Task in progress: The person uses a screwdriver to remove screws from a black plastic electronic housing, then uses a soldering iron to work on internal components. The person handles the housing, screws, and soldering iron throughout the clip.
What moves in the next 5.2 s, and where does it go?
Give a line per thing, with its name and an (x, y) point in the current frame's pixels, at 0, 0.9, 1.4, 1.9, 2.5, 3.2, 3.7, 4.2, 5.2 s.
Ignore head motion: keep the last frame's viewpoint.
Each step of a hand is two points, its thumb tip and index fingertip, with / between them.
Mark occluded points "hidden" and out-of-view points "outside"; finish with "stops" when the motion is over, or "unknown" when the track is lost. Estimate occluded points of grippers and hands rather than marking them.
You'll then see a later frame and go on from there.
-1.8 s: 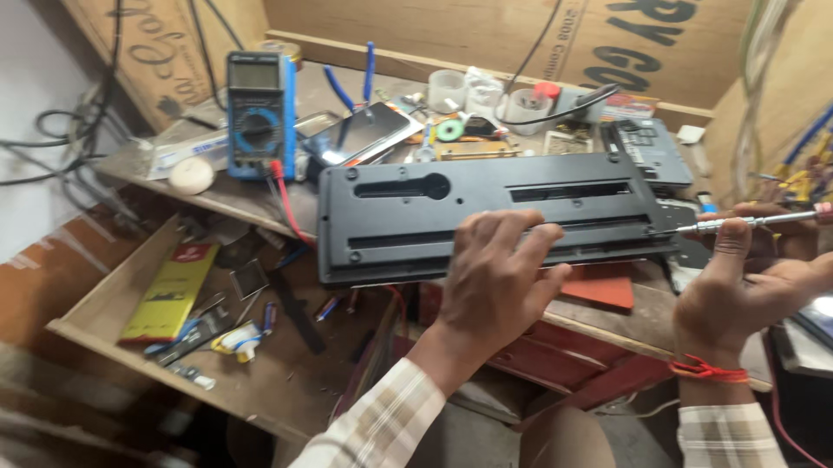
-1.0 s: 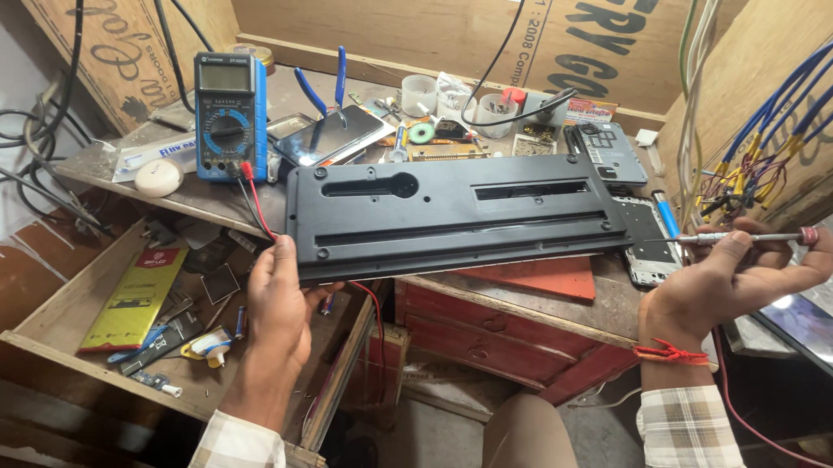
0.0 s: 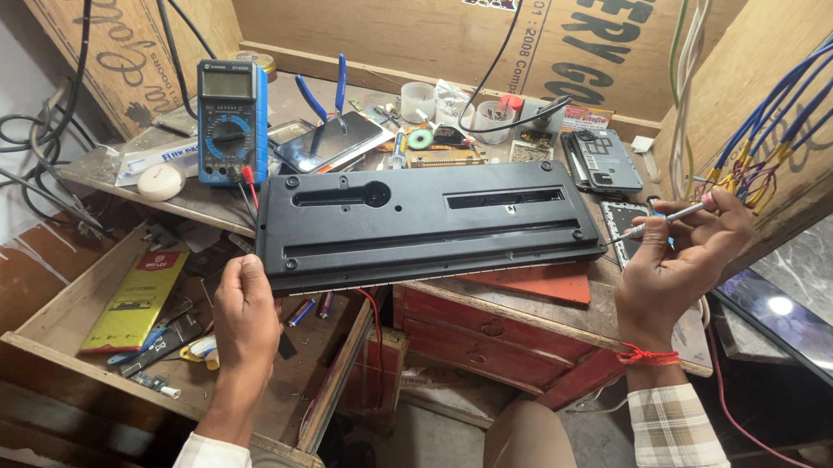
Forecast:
black plastic keyboard housing: (424, 224) (446, 218) (446, 218) (454, 218) (458, 216) (461, 211) stops
silver precision screwdriver with pink cap: (661, 221) (641, 225) (628, 234) (578, 223) (508, 209) (287, 227) (286, 231) (287, 232) (275, 241)
left hand: (251, 254)/(273, 274) (225, 287)/(239, 280) (261, 286)/(259, 274) (352, 261)/(261, 257) (328, 269)/(277, 256) (309, 285)/(278, 270) stops
right hand: (658, 221)/(709, 202) (646, 220)/(640, 216) (623, 239)/(625, 232) (608, 241)/(617, 232) (506, 213)/(520, 197) (288, 234)/(296, 183) (285, 244)/(294, 190) (287, 242)/(296, 188) (284, 251)/(276, 205)

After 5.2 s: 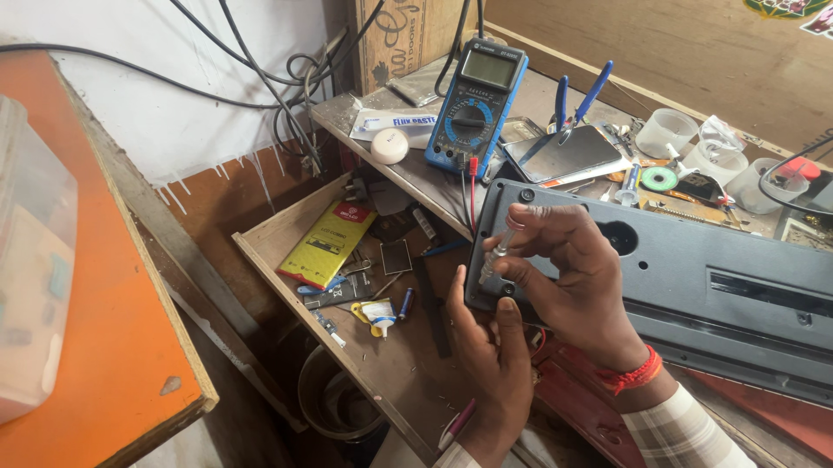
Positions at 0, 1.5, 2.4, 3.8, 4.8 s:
silver precision screwdriver with pink cap: (498, 251) (495, 249) (484, 248) (505, 238) (527, 246)
right hand: (500, 264)/(516, 214) (492, 271)/(515, 228) (483, 270)/(496, 227) (508, 252)/(526, 198) (525, 252)/(569, 214)

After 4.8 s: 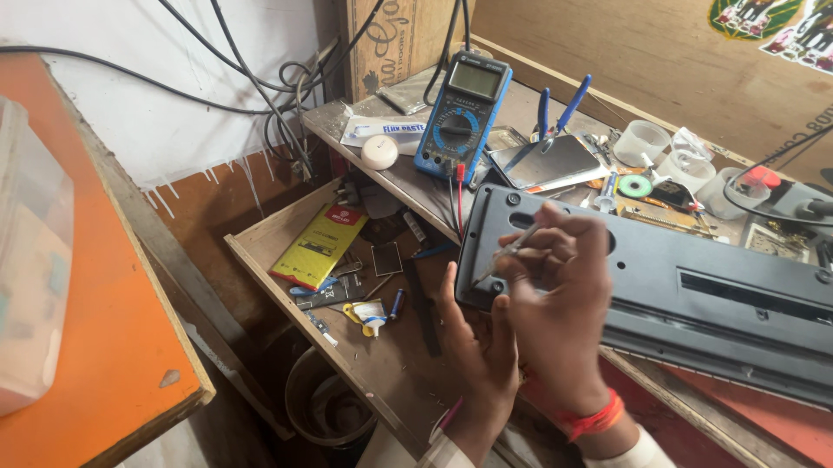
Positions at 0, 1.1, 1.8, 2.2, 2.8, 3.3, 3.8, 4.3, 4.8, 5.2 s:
black plastic keyboard housing: (669, 276) (682, 292) (682, 292) (682, 292) (682, 292) (679, 292) stops
silver precision screwdriver with pink cap: (510, 248) (779, 288) (783, 291) outside outside outside outside outside (789, 333) (747, 317)
left hand: (505, 300)/(454, 265) (391, 359)/(396, 357) (405, 345)/(408, 339) (516, 341)/(507, 332) (655, 329)/(655, 334) (646, 330)/(652, 337) (646, 331)/(650, 337) (652, 341)/(653, 327) (646, 343)/(648, 327) (647, 346)/(651, 329)
right hand: (509, 254)/(550, 218) (778, 288)/outside (787, 288)/outside outside outside outside outside outside (789, 335)/outside (742, 315)/(828, 285)

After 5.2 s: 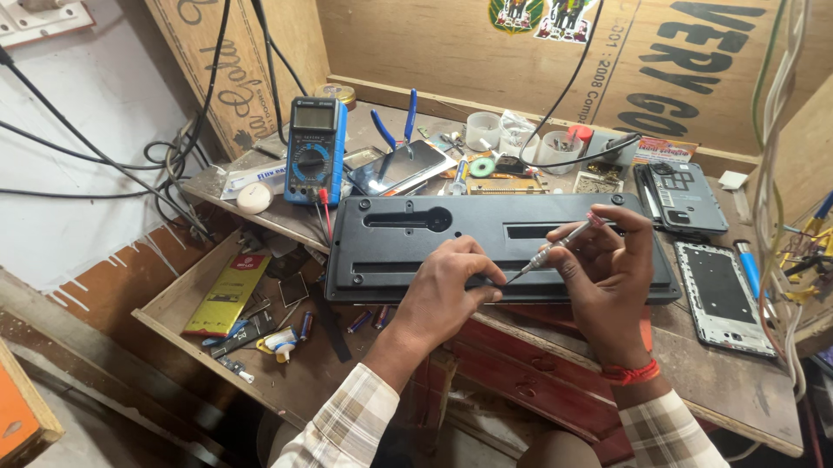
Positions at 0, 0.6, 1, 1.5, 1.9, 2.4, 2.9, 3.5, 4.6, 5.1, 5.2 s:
right hand: (549, 250)/(591, 210) (537, 259)/(573, 219) (543, 258)/(579, 217) (540, 260)/(575, 220) (546, 256)/(584, 217) (543, 258)/(581, 221) (543, 258)/(582, 220) (538, 264)/(574, 226) (551, 260)/(592, 223) (545, 260)/(585, 222) (545, 260)/(585, 221)

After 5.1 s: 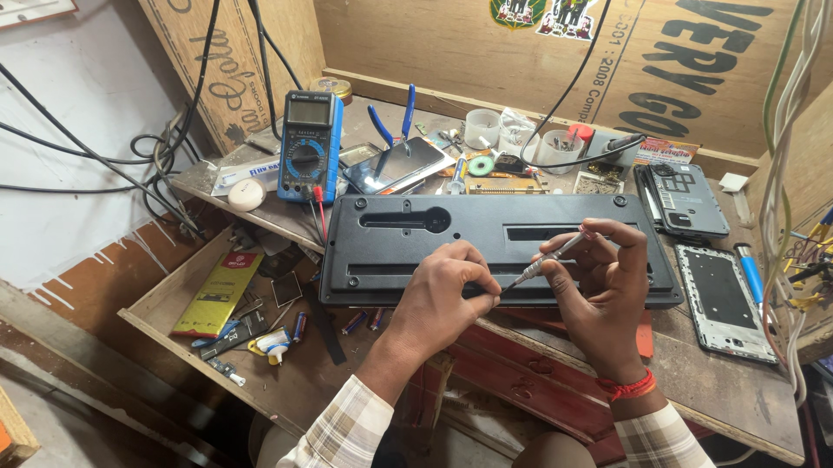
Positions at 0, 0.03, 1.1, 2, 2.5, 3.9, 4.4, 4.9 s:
silver precision screwdriver with pink cap: (544, 261) (544, 261) (545, 263) (519, 271) (522, 279) (511, 269) (518, 266) (522, 260)
left hand: (494, 301)/(492, 297) (494, 301)/(493, 297) (494, 296)/(490, 294) (496, 295)/(497, 287) stops
right hand: (546, 262)/(587, 224) (546, 263)/(588, 224) (545, 263)/(586, 226) (517, 283)/(539, 247) (505, 287)/(541, 262) (512, 284)/(524, 250) (506, 275)/(530, 240) (511, 269)/(537, 231)

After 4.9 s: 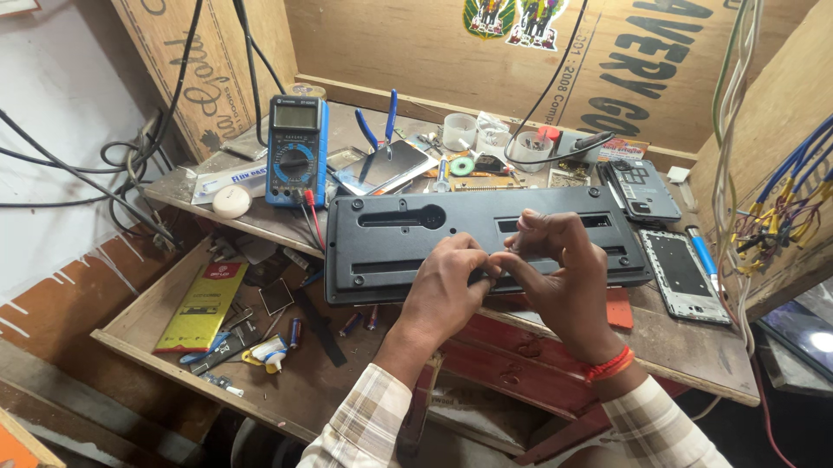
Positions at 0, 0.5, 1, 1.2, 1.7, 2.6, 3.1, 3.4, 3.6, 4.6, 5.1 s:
silver precision screwdriver with pink cap: (512, 248) (504, 250) (510, 247) (511, 245) (530, 241) (515, 239) (530, 243) (562, 248) (624, 245) (621, 256) (622, 256)
left hand: (490, 281)/(491, 274) (489, 279)/(492, 265) (489, 280)/(491, 270) (489, 281)/(493, 273) (490, 281)/(494, 275) (491, 280)/(494, 274) (488, 278)/(495, 272) (492, 280)/(499, 274) (453, 278)/(456, 271) (348, 394)/(351, 381) (349, 393)/(352, 384)
right hand: (502, 257)/(524, 221) (497, 260)/(517, 227) (500, 253)/(523, 222) (504, 256)/(527, 219) (507, 249)/(545, 215) (505, 243)/(534, 211) (518, 244)/(557, 216) (577, 231)/(614, 216) (628, 231)/(666, 216) (611, 257)/(647, 233) (611, 259)/(647, 234)

